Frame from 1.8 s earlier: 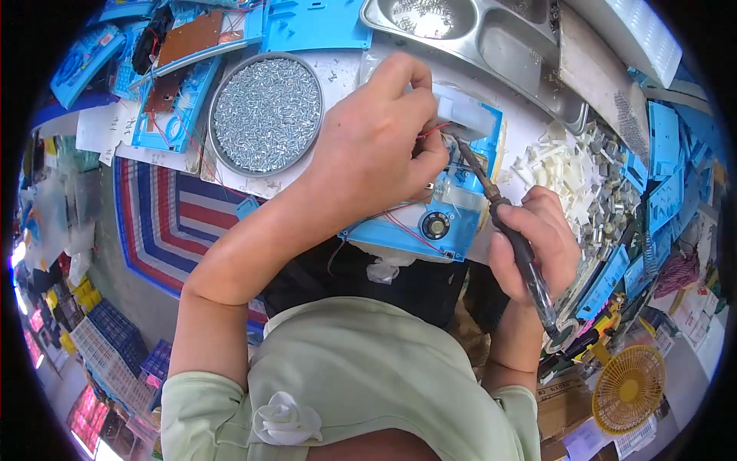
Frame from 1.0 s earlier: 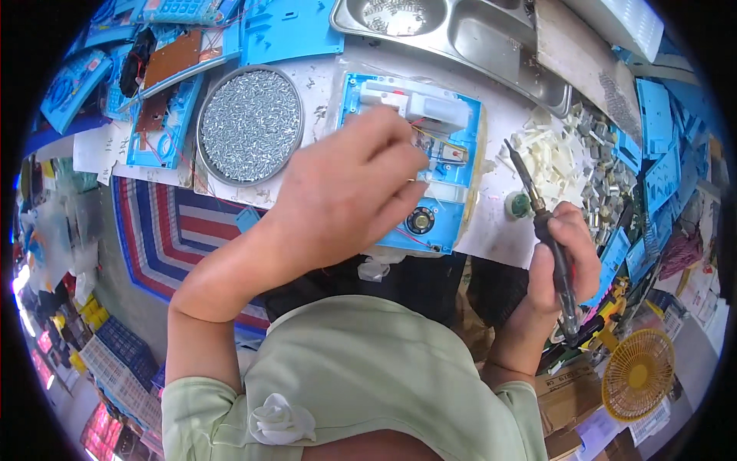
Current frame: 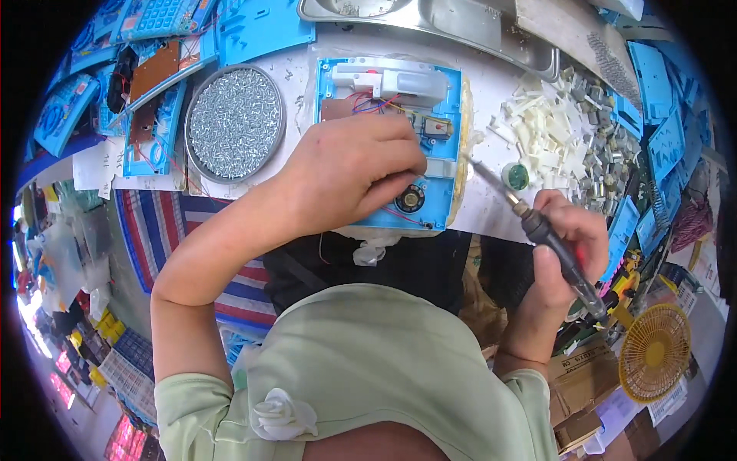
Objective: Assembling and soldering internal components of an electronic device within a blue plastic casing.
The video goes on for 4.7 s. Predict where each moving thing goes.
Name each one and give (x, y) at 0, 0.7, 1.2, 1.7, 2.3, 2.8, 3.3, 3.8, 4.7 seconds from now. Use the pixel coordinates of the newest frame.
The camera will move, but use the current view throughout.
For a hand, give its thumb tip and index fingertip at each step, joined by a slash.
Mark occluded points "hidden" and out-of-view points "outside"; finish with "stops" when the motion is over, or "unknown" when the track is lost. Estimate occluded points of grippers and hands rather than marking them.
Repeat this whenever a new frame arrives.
soldering iron: (541, 230) (486, 240) (488, 242) (503, 237) (494, 243) (484, 239) (482, 238) (494, 237) (484, 241)
right hand: (537, 248)/(555, 219) (487, 247)/(495, 226) (499, 253)/(511, 229) (511, 251)/(526, 226) (498, 255)/(511, 230) (489, 249)/(496, 227) (491, 250)/(499, 224) (501, 248)/(512, 222) (492, 252)/(503, 226)

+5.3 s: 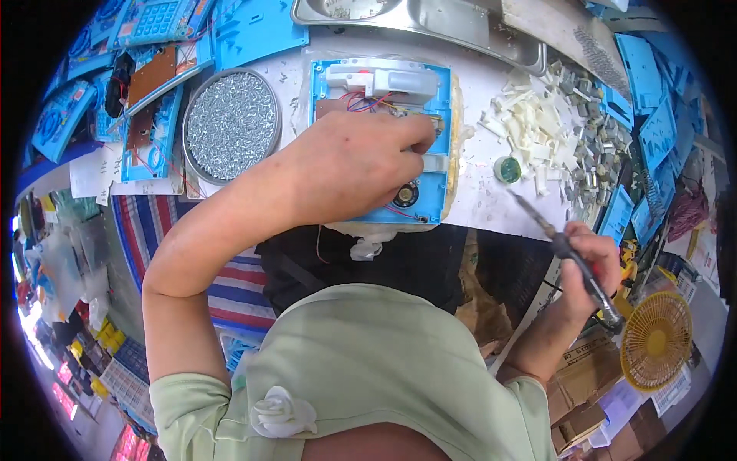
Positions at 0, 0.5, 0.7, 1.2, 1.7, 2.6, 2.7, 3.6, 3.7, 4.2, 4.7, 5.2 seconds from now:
soldering iron: (567, 250) (672, 310) (671, 290) (655, 201) stops
left hand: (390, 177)/(394, 168) (377, 181)/(393, 170) (374, 177)/(387, 168) (380, 172)/(391, 164) (375, 177)/(392, 165) (377, 181)/(399, 166) (374, 183)/(401, 166) (395, 161)/(424, 129) (394, 161)/(422, 130) (394, 158)/(419, 133) (360, 155)/(373, 119) (356, 154)/(375, 119)
right hand: (562, 264)/(577, 240) (648, 315)/(653, 304) (660, 282)/(661, 277) (632, 238)/(633, 224) (414, 205)/(430, 198) (420, 204)/(431, 194) (418, 203)/(429, 196) (440, 129)/(463, 130) (447, 131)/(462, 137) (450, 130)/(465, 137) (413, 98)/(418, 68) (437, 89)/(430, 61)

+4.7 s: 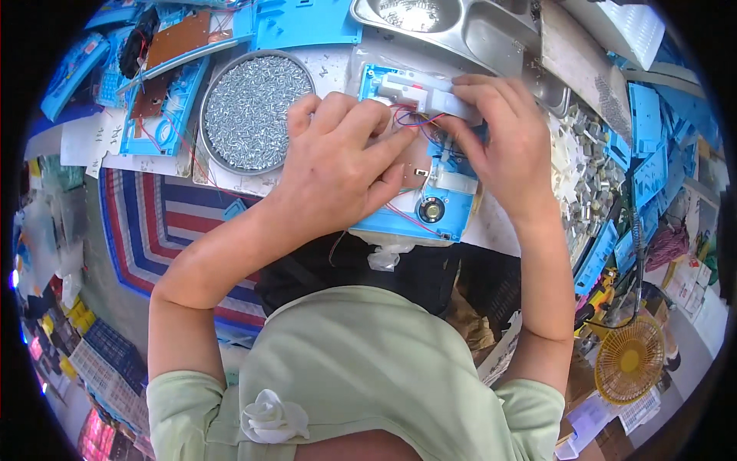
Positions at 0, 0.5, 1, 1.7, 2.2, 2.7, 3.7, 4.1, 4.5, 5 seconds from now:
blue plastic back cover: hidden hidden hidden hidden hidden hidden (644, 175) (702, 200) (668, 221) (453, 66)
left hand: (389, 165)/(409, 133) (385, 164)/(412, 134) (399, 154)/(437, 116) (281, 142)/(281, 131) (423, 153)/(434, 139) (447, 129)/(466, 111) (445, 128)/(474, 104) (440, 134)/(449, 124) (443, 143)/(460, 134) (434, 1)/outside
right hand: (447, 118)/(461, 92) (473, 115)/(473, 89) (473, 150)/(460, 107) (528, 227)/(525, 213) (470, 152)/(484, 148) (465, 138)/(476, 130) (652, 136)/(652, 149) (691, 200)/(685, 188) (661, 218)/(657, 182) (575, 90)/(624, 49)

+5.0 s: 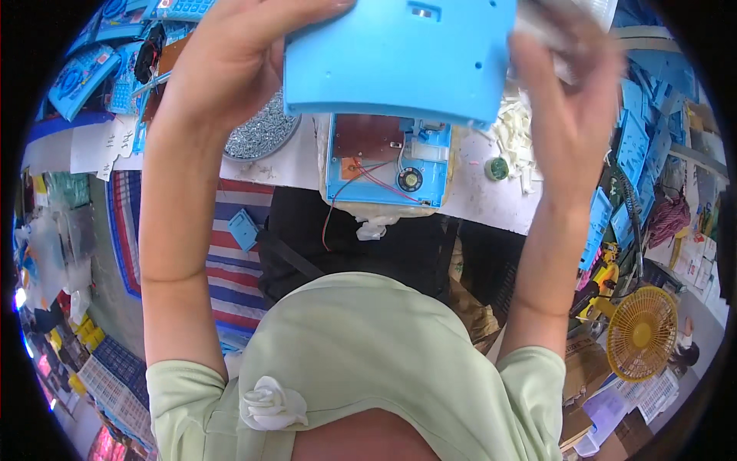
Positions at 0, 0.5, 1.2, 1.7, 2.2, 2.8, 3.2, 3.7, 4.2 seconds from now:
blue plastic back cover: (397, 46) (413, 121) (392, 134) (394, 133) (398, 129) (401, 133) stops
left hand: outside/(374, 0) (390, 125)/(381, 47) (363, 153)/(344, 84) (354, 166)/(338, 119) (344, 192)/(351, 123) (258, 118)/(249, 113) (252, 113)/(242, 118) (304, 102)/(300, 104) (364, 76)/(345, 73)
right hand: (507, 45)/(547, 0) (456, 177)/(485, 133) (441, 191)/(458, 136) (433, 191)/(454, 140) (439, 189)/(455, 130) (325, 109)/(321, 94) (275, 91)/(280, 87) (461, 81)/(464, 79) (461, 86)/(467, 81)

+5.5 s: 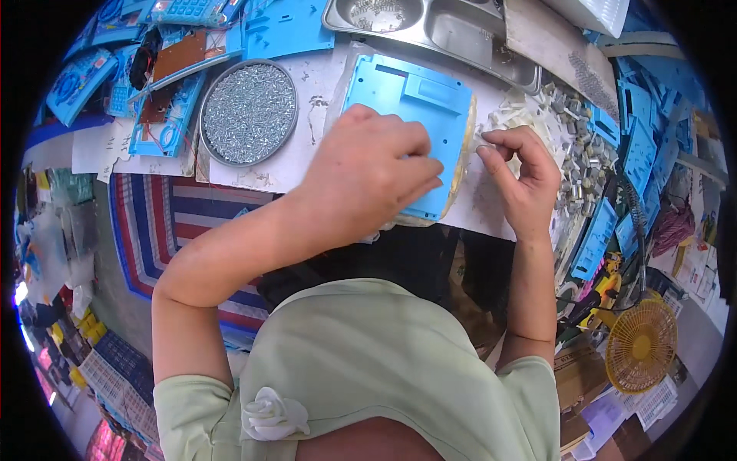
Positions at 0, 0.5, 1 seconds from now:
left hand: (422, 180)/(429, 166) (384, 167)/(390, 146) (243, 112)/(232, 114)
right hand: (480, 153)/(487, 139) (510, 143)/(516, 129) unknown

